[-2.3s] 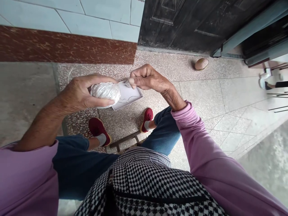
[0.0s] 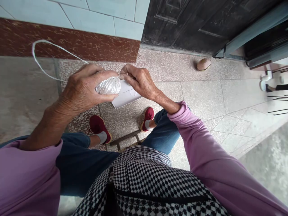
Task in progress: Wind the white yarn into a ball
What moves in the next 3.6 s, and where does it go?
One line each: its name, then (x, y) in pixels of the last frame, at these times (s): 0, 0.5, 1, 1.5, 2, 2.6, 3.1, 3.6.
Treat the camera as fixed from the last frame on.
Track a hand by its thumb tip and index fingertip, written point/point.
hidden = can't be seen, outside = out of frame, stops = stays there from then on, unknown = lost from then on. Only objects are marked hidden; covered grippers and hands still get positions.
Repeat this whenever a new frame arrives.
large white yarn ball: (108, 85) (104, 81) (108, 83) (112, 87) (101, 88) (100, 85) (110, 94) (99, 79)
left hand: (111, 88)/(115, 74) (109, 86)/(113, 72) (111, 86)/(113, 72) (117, 96)/(117, 64) (107, 92)/(106, 75) (108, 88)/(105, 72) (123, 102)/(122, 80) (98, 76)/(118, 57)
right hand: (108, 75)/(122, 79) (110, 76)/(122, 80) (111, 73)/(125, 78) (111, 61)/(126, 78) (135, 64)/(145, 77) (134, 59)/(145, 76) (130, 55)/(144, 69) (119, 59)/(135, 72)

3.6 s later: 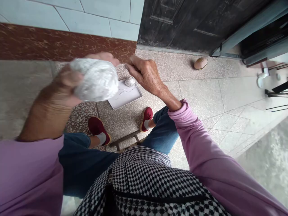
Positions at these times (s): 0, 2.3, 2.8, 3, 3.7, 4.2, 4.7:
large white yarn ball: (95, 80) (95, 90) (99, 95) (100, 97) (106, 97) (105, 101) (105, 100)
left hand: (92, 76)/(113, 58) (105, 84)/(110, 74) (104, 93)/(112, 82) (98, 97)/(110, 81) (111, 101)/(114, 84) (106, 104)/(114, 89) (105, 101)/(116, 90)
right hand: (115, 60)/(131, 72) (114, 74)/(111, 73) (118, 80)/(106, 83) (116, 84)/(105, 82) (110, 69)/(121, 81) (107, 62)/(124, 80) (111, 83)/(119, 88)

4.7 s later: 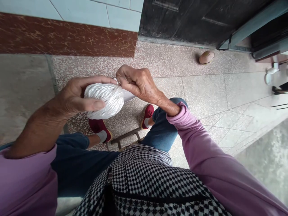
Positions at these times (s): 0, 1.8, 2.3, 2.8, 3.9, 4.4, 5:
large white yarn ball: (104, 100) hidden hidden hidden (130, 28) (146, 23) (133, 61)
right hand: (110, 81)/(119, 86) (165, 63)/(172, 77) (200, 85)/(210, 93) (157, 80)/(158, 64) (126, 17)/(132, 27) (138, 4)/(142, 25) (130, 74)/(126, 51)

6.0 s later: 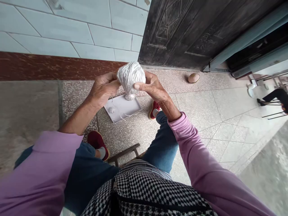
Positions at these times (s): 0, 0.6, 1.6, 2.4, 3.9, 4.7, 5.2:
large white yarn ball: (131, 77) (132, 73) (120, 97) (134, 70) (128, 85) (120, 96) (145, 68)
left hand: (127, 82)/(119, 83) (123, 90)/(122, 95) (122, 84)/(111, 84) (128, 89)/(123, 94) (112, 86)/(111, 88) (121, 85)/(112, 84) (124, 95)/(124, 93)
right hand: (129, 83)/(128, 73) (127, 83)/(129, 62) (122, 112)/(110, 81) (129, 70)/(128, 67) (122, 101)/(120, 80) (121, 109)/(111, 85) (148, 71)/(128, 64)

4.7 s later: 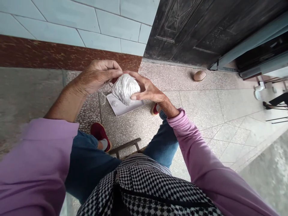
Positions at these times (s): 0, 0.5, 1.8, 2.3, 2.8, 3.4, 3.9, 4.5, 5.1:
large white yarn ball: (126, 89) (154, 60) (195, 58) (139, 63) (141, 60) (143, 57) (131, 77) (123, 90) (128, 76)
left hand: (127, 77)/(118, 75) (129, 88)/(129, 86) (62, 83)/(59, 80) unknown
right hand: (126, 101)/(116, 76) (157, 63)/(135, 56) (197, 60)/(192, 57) (142, 64)/(135, 56) unknown

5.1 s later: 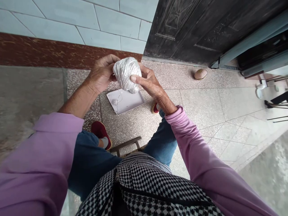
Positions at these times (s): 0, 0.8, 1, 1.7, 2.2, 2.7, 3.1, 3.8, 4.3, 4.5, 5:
large white yarn ball: (128, 74) (139, 58) (137, 59) (127, 82) (124, 89) (122, 90) (125, 83) (152, 55) stops
left hand: (129, 62)/(117, 66) (131, 84)/(127, 88) (129, 83)/(127, 87) (116, 72)/(113, 75) (119, 79)/(115, 81) (128, 70)/(123, 71) (130, 69)/(120, 72) (129, 80)/(129, 77) (128, 79)/(125, 81) (125, 83)/(124, 82) (124, 81)/(125, 77)
right hand: (128, 78)/(126, 67) (130, 63)/(139, 49) (127, 70)/(135, 49) (124, 93)/(121, 75) (120, 100)/(116, 82) (118, 103)/(107, 74) (126, 91)/(118, 71) (156, 57)/(142, 38) (160, 51)/(146, 44) (157, 52)/(143, 43) (159, 55)/(144, 41)

